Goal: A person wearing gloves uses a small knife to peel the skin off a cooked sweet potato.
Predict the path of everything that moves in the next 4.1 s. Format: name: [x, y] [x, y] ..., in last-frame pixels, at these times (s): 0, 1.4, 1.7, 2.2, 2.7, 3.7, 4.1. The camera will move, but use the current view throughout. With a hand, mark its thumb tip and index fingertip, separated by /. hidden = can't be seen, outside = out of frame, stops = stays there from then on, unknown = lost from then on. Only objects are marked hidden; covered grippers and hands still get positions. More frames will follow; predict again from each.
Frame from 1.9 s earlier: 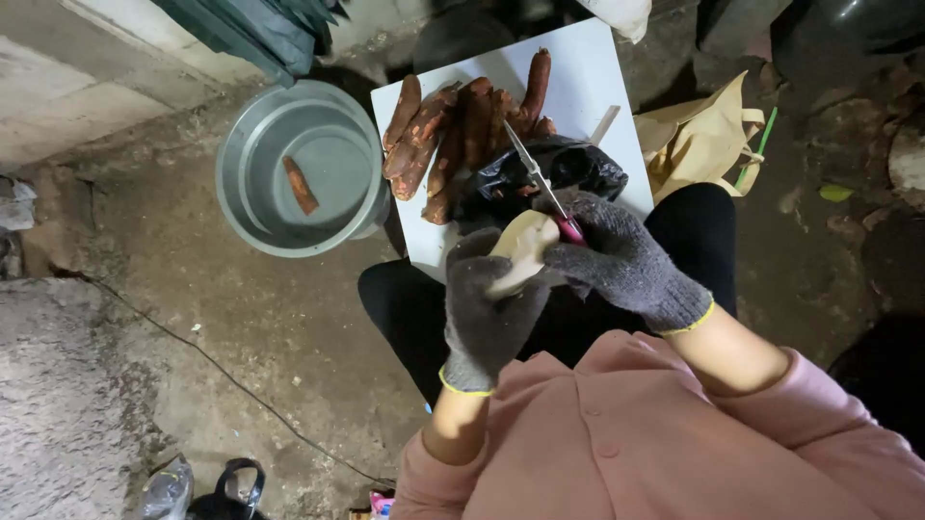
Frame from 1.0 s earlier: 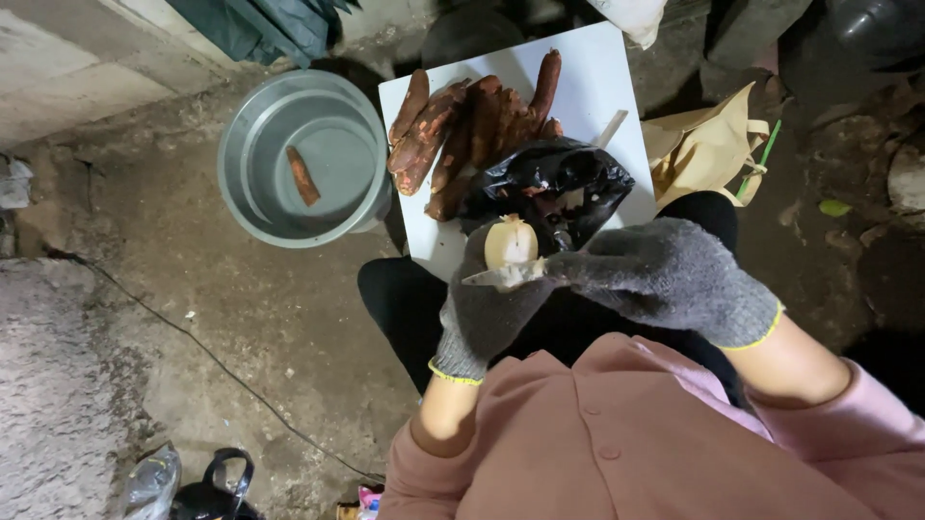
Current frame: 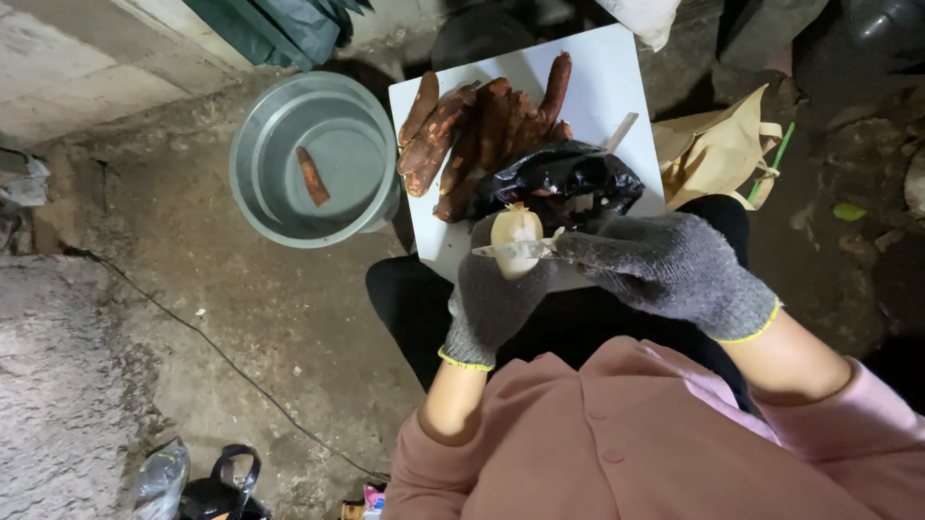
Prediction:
pale peeled sweet potato: [516, 241] [480, 236] [560, 276] [522, 259] [515, 249] [539, 279] [554, 296]
small knife with pink handle: [546, 248] [503, 239] [541, 136] [568, 209] [542, 246] [580, 193] [594, 248]
left hand: [559, 245]/[505, 205] [510, 240]/[500, 219] [589, 300]/[552, 244] [562, 274]/[509, 229] [537, 268]/[517, 217] [577, 310]/[537, 244] [572, 311]/[556, 262]
right hand: [595, 266]/[564, 243] [554, 267]/[535, 246] [563, 174]/[555, 147] [600, 239]/[570, 208] [592, 265]/[558, 241] [597, 213]/[587, 206] [606, 268]/[586, 252]

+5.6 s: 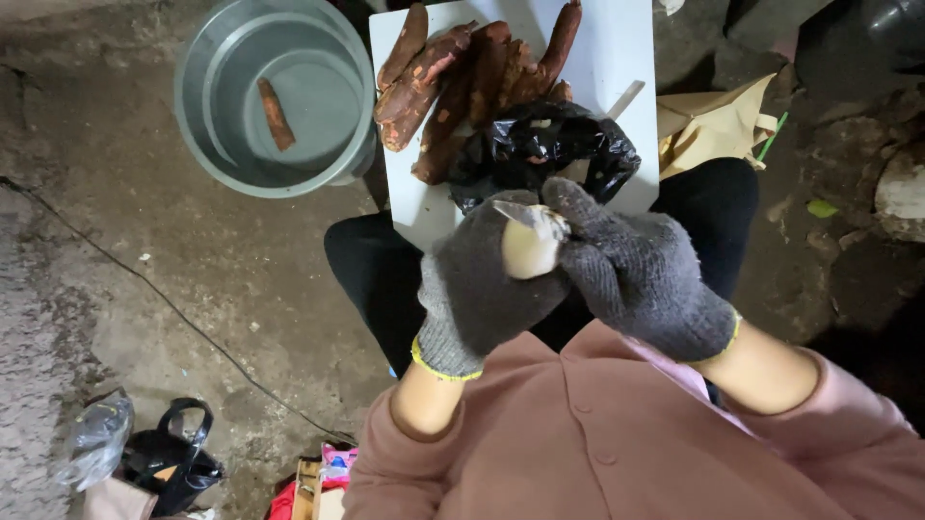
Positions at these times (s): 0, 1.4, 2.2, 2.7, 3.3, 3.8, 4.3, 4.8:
pale peeled sweet potato: [529, 246] [550, 207] [551, 213] [525, 191] [519, 206] [537, 207] [518, 209] [524, 220]
small knife with pink handle: [554, 227] [595, 138] [590, 130] [547, 174] [541, 200] [561, 227] [533, 214] [541, 219]
left hand: [586, 294]/[562, 238] [569, 225]/[553, 164] [562, 212]/[565, 182] [570, 224]/[546, 180] [557, 201]/[522, 171] [555, 221]/[545, 165] [555, 217]/[506, 161] [536, 218]/[531, 184]
right hand: [574, 248]/[556, 205] [580, 189]/[560, 182] [582, 171]/[563, 174] [547, 195]/[531, 145] [554, 213]/[530, 191] [582, 242]/[556, 153] [562, 237]/[527, 161] [556, 235]/[541, 172]

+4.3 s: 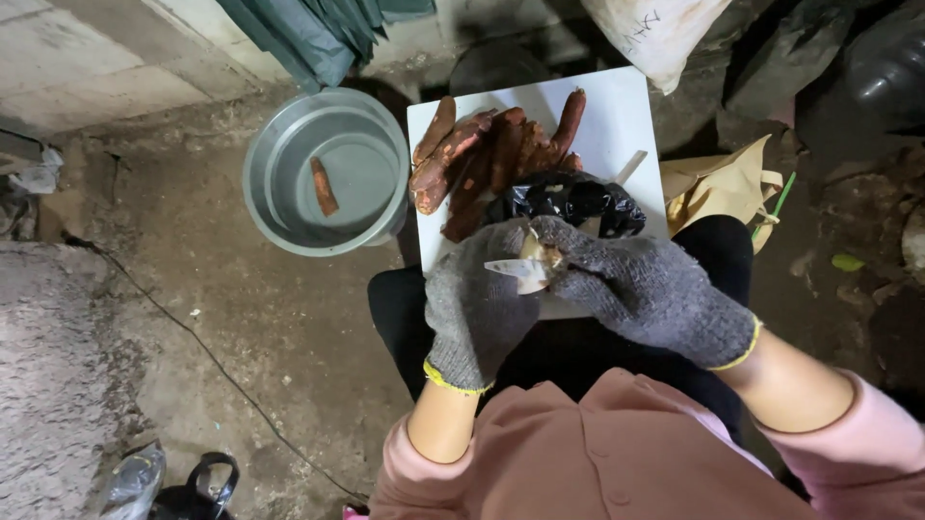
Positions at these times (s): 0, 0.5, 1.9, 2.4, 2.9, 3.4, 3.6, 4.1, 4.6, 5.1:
pale peeled sweet potato: [536, 266] [541, 274] [510, 237] [518, 235] [528, 231] [536, 238] [537, 238] [541, 247] [532, 246] [530, 254]
small knife with pink handle: [549, 270] [555, 274] [577, 277] [571, 268] [582, 275] [576, 264] [576, 274] [579, 242] [571, 261] [599, 264]
left hand: [568, 273]/[525, 227] [551, 273]/[546, 245] [471, 204]/[509, 189] [489, 223]/[491, 170] [512, 229]/[514, 189] [558, 255]/[515, 200] [553, 248]/[524, 195] [553, 250]/[546, 208] [491, 222]/[531, 196] [491, 232]/[530, 213]
right hand: [575, 289]/[542, 226] [569, 288]/[554, 235] [601, 295]/[575, 246] [604, 281]/[572, 248] [608, 282]/[577, 256] [602, 282]/[572, 244] [601, 281]/[567, 250] [606, 261]/[580, 227] [594, 279]/[566, 248] [625, 281]/[594, 251]

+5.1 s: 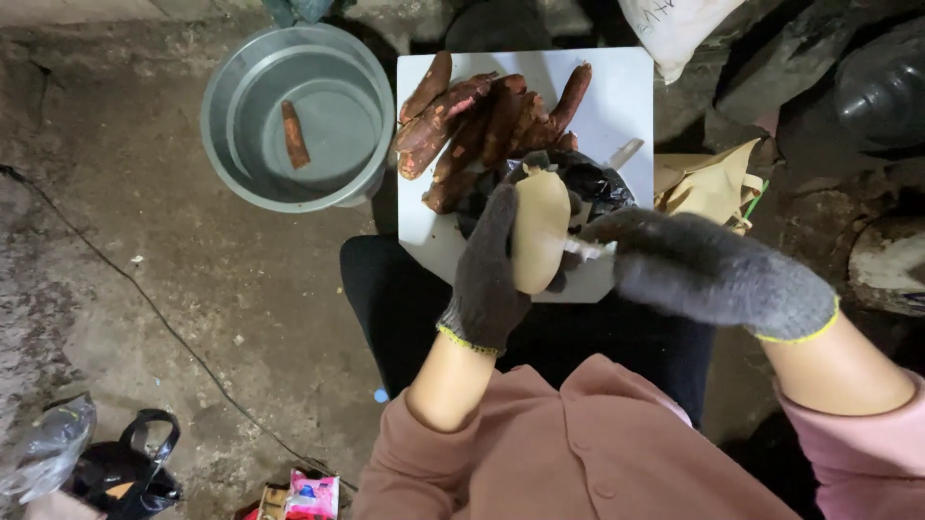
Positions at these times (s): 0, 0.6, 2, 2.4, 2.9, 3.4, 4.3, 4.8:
pale peeled sweet potato: [539, 231] [538, 239] [553, 251] [552, 247] [553, 250] [552, 242] [547, 236] [548, 251]
small knife with pink handle: [604, 250] [613, 221] [584, 219] [581, 222] [579, 241] [569, 248] [563, 252] [568, 230]
left hand: [501, 204]/[543, 188] [516, 214]/[548, 179] [588, 204]/[611, 187] [580, 213]/[592, 216] [590, 214]/[610, 231] [583, 233]/[581, 204] [533, 207]/[559, 176] [560, 221]/[576, 205]
right hand: [631, 269]/[600, 236] [635, 239]/[627, 215] [608, 259]/[583, 211] [604, 265]/[576, 235] [607, 272]/[589, 242] [603, 272]/[576, 251] [592, 271]/[559, 232] [600, 264]/[578, 234]

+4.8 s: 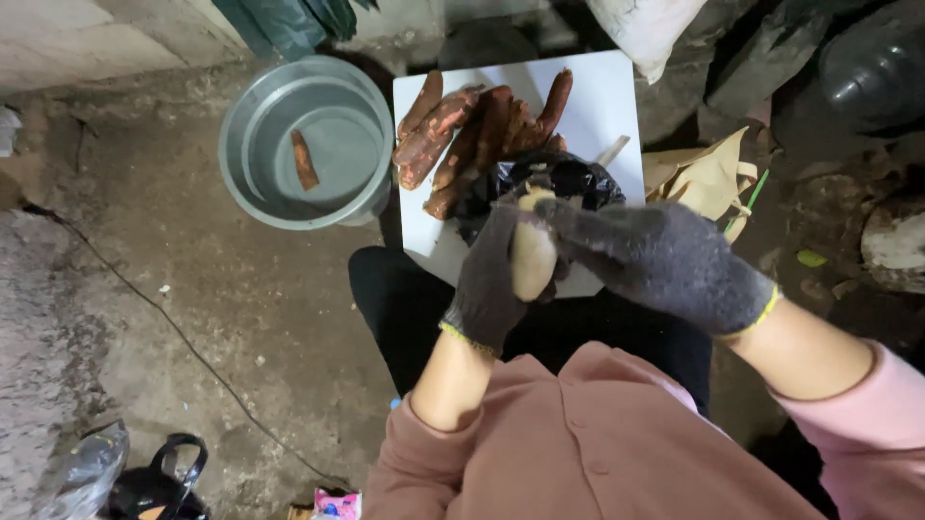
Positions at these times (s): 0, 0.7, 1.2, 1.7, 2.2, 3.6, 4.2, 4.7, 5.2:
pale peeled sweet potato: [533, 246] [535, 233] [528, 241] [527, 230] [530, 240] [525, 244] [532, 272] [541, 263] [531, 249]
small knife with pink handle: [549, 224] [542, 265] [553, 210] [540, 265] [560, 210] [561, 210] [563, 236] [572, 246] [557, 222]
left hand: [541, 216]/[557, 200] [514, 234]/[513, 179] [521, 222]/[535, 195] [544, 251]/[523, 191] [511, 213]/[520, 192] [499, 219]/[520, 182] [533, 238]/[551, 210] [528, 220]/[551, 196] [519, 206]/[545, 191]
right hand: [583, 253]/[558, 227] [571, 281]/[546, 258] [582, 258]/[553, 232] [569, 283]/[537, 254] [594, 251]/[560, 215] [577, 244]/[556, 202] [592, 262]/[563, 228] [589, 273]/[567, 241] [579, 269]/[550, 235]

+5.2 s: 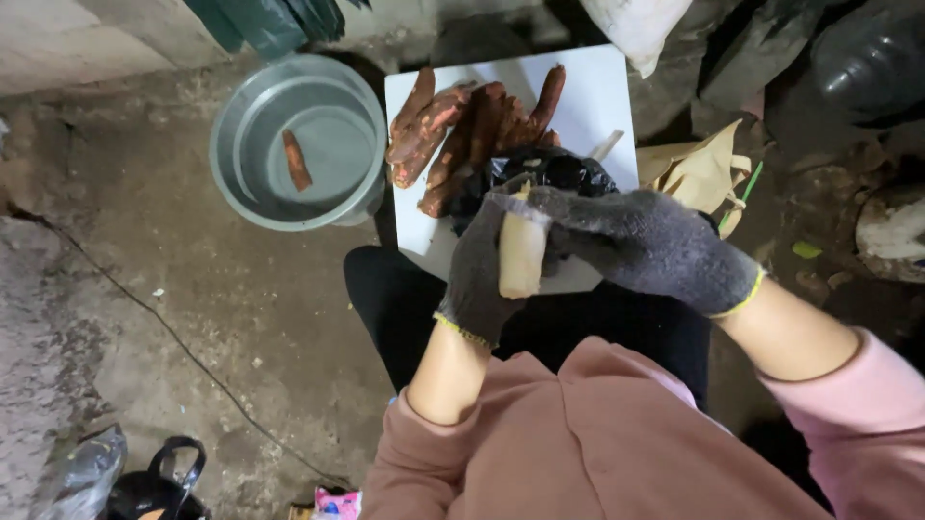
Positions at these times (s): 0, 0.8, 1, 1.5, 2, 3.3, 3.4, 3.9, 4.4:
pale peeled sweet potato: [522, 247] [521, 248] [518, 244] [509, 239] [501, 210] [551, 237] [536, 226] [510, 218] [509, 227]
small knife with pink handle: [546, 220] [526, 265] [518, 262] [513, 269] [555, 225] [606, 194] [608, 196] [593, 185] [552, 245]
left hand: [510, 204]/[536, 189] [537, 248]/[523, 187] [522, 245]/[522, 187] [512, 236]/[515, 185] [510, 207]/[473, 173] [525, 217]/[564, 204] [517, 215]/[545, 200] [471, 198]/[524, 220] [487, 212]/[521, 248]
right hand: [569, 267]/[540, 233] [563, 282]/[535, 250] [560, 271]/[520, 239] [536, 269]/[511, 264] [555, 233]/[554, 195] [592, 157]/[586, 163] [607, 157]/[597, 160] [580, 203]/[589, 167] [565, 239]/[550, 215]

